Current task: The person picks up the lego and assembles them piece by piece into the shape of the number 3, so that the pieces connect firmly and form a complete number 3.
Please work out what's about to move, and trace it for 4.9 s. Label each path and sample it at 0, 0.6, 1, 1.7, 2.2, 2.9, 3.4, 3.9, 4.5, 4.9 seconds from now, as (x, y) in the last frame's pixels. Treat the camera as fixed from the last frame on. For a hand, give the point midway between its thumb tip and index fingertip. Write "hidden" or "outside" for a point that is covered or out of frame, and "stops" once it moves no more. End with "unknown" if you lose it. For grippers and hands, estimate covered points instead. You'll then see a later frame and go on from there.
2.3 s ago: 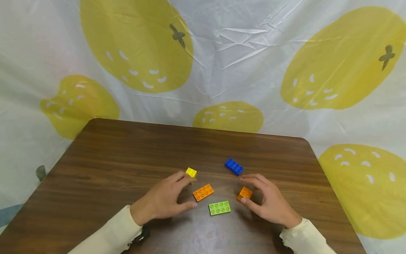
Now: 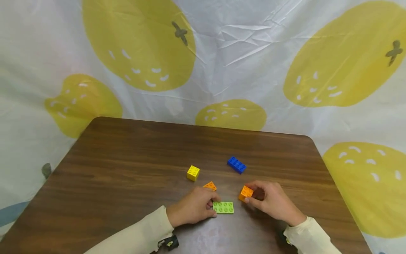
orange square lego brick: (246, 194) (244, 195) (242, 194) (238, 198) (234, 201) (229, 206) (228, 207) stops
right hand: (245, 190) (245, 191) (243, 190) (239, 194) (235, 198) (230, 203) (229, 205) stops

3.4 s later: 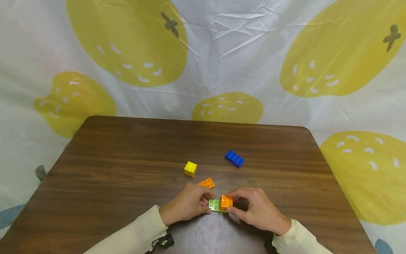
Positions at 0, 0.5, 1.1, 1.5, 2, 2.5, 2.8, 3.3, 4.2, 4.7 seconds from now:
right hand: (227, 200) (227, 201) (227, 202) (227, 202) (227, 202) (227, 193) (229, 182) (234, 167) (235, 156) (235, 157)

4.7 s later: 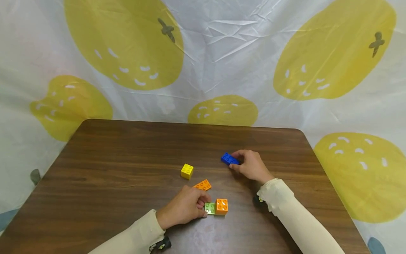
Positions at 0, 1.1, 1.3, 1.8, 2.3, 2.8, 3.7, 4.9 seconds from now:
blue rectangular lego brick: (230, 159) (228, 161) (228, 162) (228, 163) (226, 165) (223, 170) (221, 179) (218, 193)
left hand: (211, 204) (210, 205) (210, 205) (210, 205) (210, 205) (210, 204) (210, 204) (212, 195)
right hand: (231, 159) (231, 159) (231, 160) (230, 162) (229, 164) (226, 169) (224, 179) (222, 193)

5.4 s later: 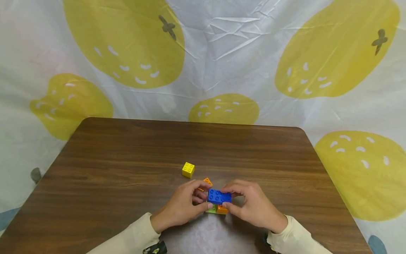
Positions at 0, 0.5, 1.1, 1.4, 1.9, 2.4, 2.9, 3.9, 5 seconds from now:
right hand: (222, 196) (222, 198) (223, 199) (223, 199) (222, 199) (222, 199) (222, 199) (222, 196) (212, 173)

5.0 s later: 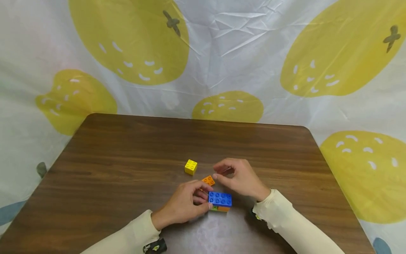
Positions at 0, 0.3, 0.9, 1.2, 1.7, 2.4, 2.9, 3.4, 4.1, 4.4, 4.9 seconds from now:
yellow square lego brick: (191, 167) (191, 167) (191, 167) (191, 167) (190, 167) (191, 166) (193, 164) (197, 162) (202, 162) (204, 162) (208, 164)
right hand: (215, 171) (208, 164) (203, 158) (201, 159) (196, 162) (196, 163) (197, 160) (201, 159) (205, 159) (208, 159) (212, 161)

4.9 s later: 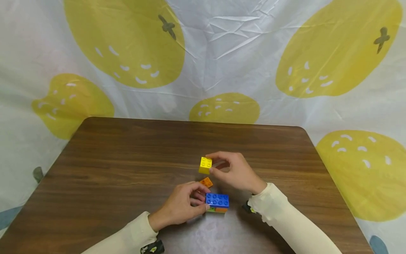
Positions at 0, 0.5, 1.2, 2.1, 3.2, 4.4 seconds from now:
yellow square lego brick: (206, 166) (211, 169) (220, 181) (225, 195) stops
right hand: (209, 163) (215, 166) (223, 178) (228, 191) stops

